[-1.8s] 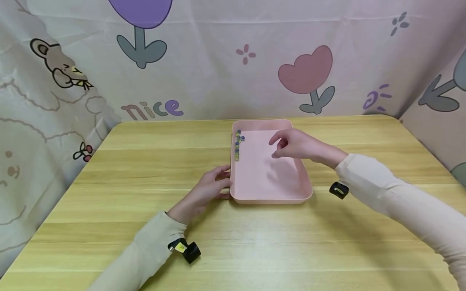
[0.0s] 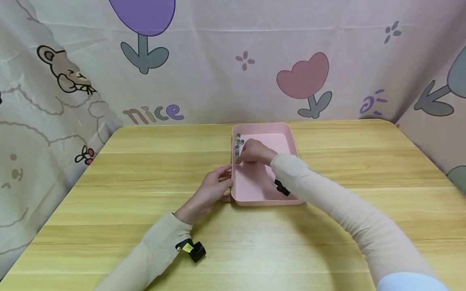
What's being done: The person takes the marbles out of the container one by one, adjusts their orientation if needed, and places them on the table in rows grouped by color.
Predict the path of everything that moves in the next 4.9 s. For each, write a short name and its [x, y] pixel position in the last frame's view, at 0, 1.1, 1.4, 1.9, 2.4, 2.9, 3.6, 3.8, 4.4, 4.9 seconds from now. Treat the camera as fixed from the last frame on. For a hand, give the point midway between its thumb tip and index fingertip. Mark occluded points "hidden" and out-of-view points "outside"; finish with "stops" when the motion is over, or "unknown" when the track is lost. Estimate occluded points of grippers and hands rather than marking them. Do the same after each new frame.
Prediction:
yellow glass marble: hidden [237, 159] [242, 152] [244, 143] [251, 130] [256, 138] [257, 165] [258, 171] [263, 193] [256, 212]
right hand: [235, 162] [237, 160] [242, 153] [244, 145] [248, 132] [254, 141] [256, 167] [256, 174] [261, 198] [252, 218]

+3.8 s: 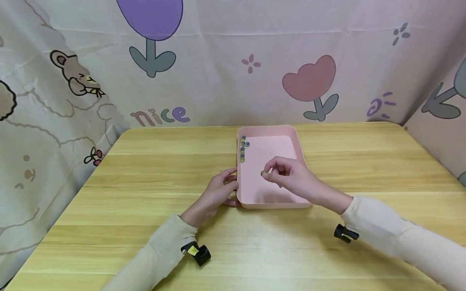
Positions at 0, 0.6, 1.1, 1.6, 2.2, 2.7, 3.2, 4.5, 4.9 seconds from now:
yellow glass marble: [264, 174] [268, 196] [261, 215] [252, 223] [247, 227] stops
right hand: [261, 177] [266, 201] [257, 221] [247, 228] [243, 233] [243, 235] [244, 234] [246, 234] [256, 236]

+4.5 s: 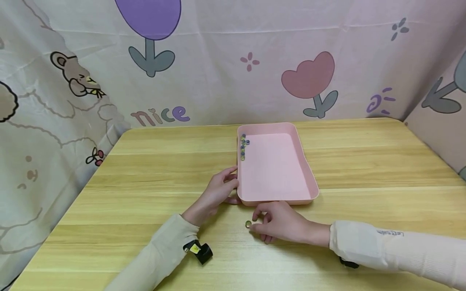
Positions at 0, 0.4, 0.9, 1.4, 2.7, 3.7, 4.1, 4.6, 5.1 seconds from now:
right hand: [247, 231] [256, 233] [262, 236] [269, 188] [254, 146] [241, 154] [242, 158] [241, 160] [240, 162]

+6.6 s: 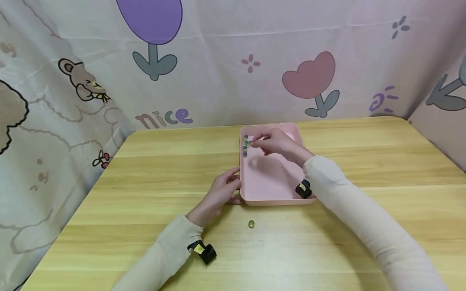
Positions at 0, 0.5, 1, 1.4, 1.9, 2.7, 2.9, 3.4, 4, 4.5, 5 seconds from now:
yellow glass marble: [251, 144] [259, 139] [262, 142] [265, 140] [266, 148] [268, 164] [267, 169] [268, 173] [266, 205] [268, 218] [265, 222]
right hand: [248, 146] [255, 139] [259, 145] [261, 144] [262, 151] [265, 167] [263, 172] [265, 177] [262, 209] [265, 224] [261, 228]

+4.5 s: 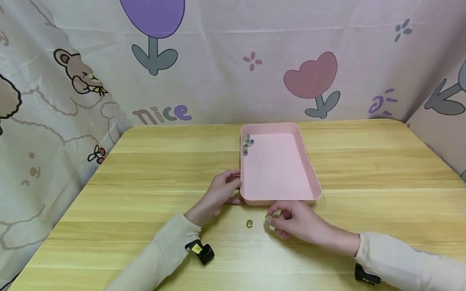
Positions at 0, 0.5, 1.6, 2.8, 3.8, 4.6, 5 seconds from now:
yellow glass marble: [268, 218] [264, 222] [263, 224] [263, 222] [263, 229] [263, 223] [263, 223]

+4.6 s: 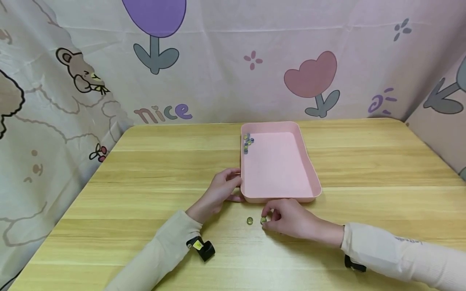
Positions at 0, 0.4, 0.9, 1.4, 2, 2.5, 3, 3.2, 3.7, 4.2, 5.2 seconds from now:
right hand: [260, 226] [266, 227] [279, 233] [282, 206] [268, 150] [257, 137] [247, 141] [246, 142] [245, 147] [243, 149] [250, 141]

